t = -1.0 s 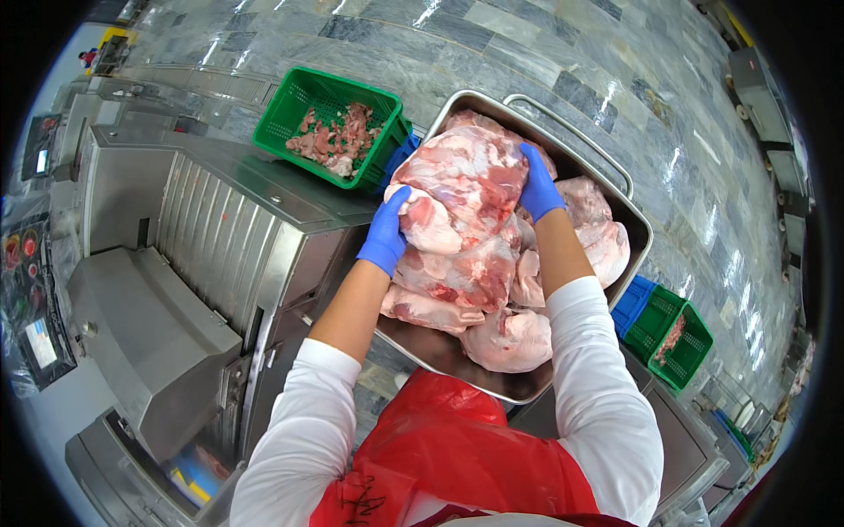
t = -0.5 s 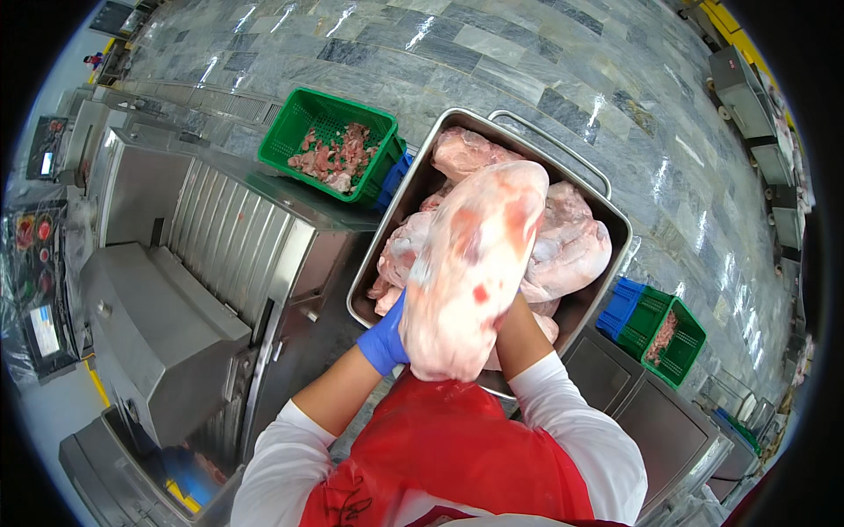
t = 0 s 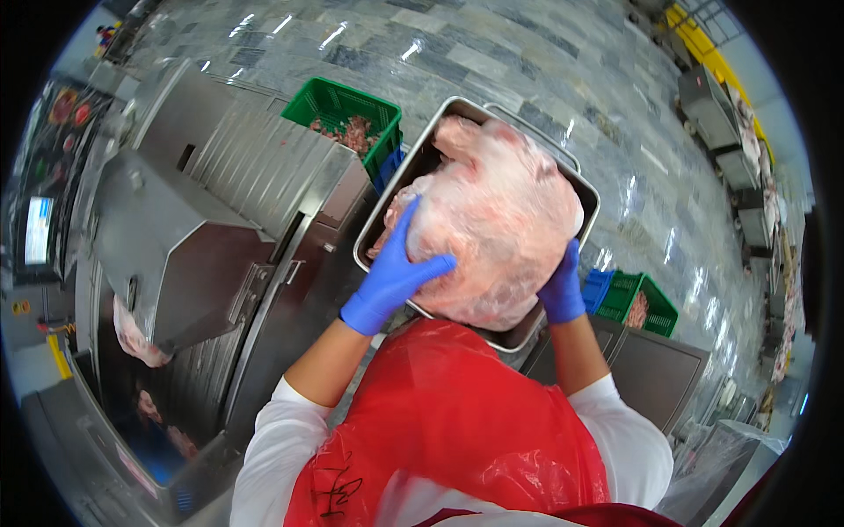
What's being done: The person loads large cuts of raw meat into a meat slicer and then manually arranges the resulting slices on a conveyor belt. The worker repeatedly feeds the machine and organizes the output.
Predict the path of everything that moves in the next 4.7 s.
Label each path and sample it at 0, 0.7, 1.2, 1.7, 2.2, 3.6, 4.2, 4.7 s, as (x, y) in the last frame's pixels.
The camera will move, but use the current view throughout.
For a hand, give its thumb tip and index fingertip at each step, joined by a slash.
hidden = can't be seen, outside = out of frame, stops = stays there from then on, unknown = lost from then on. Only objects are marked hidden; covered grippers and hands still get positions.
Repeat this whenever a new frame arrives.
large raw pork cut: (492, 227) (276, 363) (204, 397) (183, 375) (188, 366) (174, 375) (176, 366) (176, 366)
left hand: (453, 262)/(419, 200) (277, 476)/(230, 407) (229, 425)/(231, 384) (223, 385)/(249, 355) (235, 371)/(250, 370) (219, 393)/(194, 412) (381, 394)/(378, 395) (361, 381)/(361, 383)
right hand: (574, 240)/(536, 225) (287, 293)/(273, 244) (144, 407)/(160, 381) (167, 402)/(152, 370) (187, 408)/(178, 389) (57, 240)/(52, 217) (63, 195)/(59, 173) (72, 161)/(71, 140)

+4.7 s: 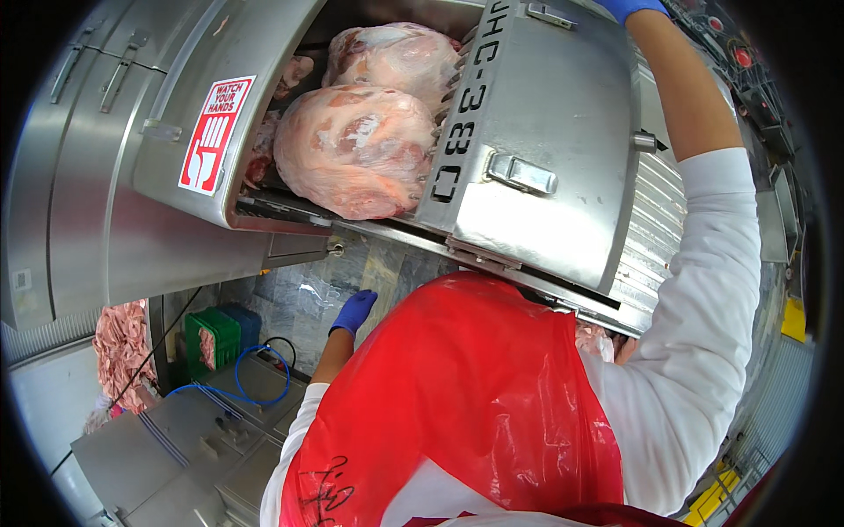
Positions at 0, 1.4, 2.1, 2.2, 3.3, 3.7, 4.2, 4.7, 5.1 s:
left hand: (374, 296)/(370, 292) (402, 325)/(399, 319) (393, 391)/(394, 389) (389, 393)/(392, 389) (344, 391)/(349, 388) (347, 398)/(353, 398) (325, 387)/(329, 386) (330, 400)/(334, 397) (349, 417)/(355, 415)

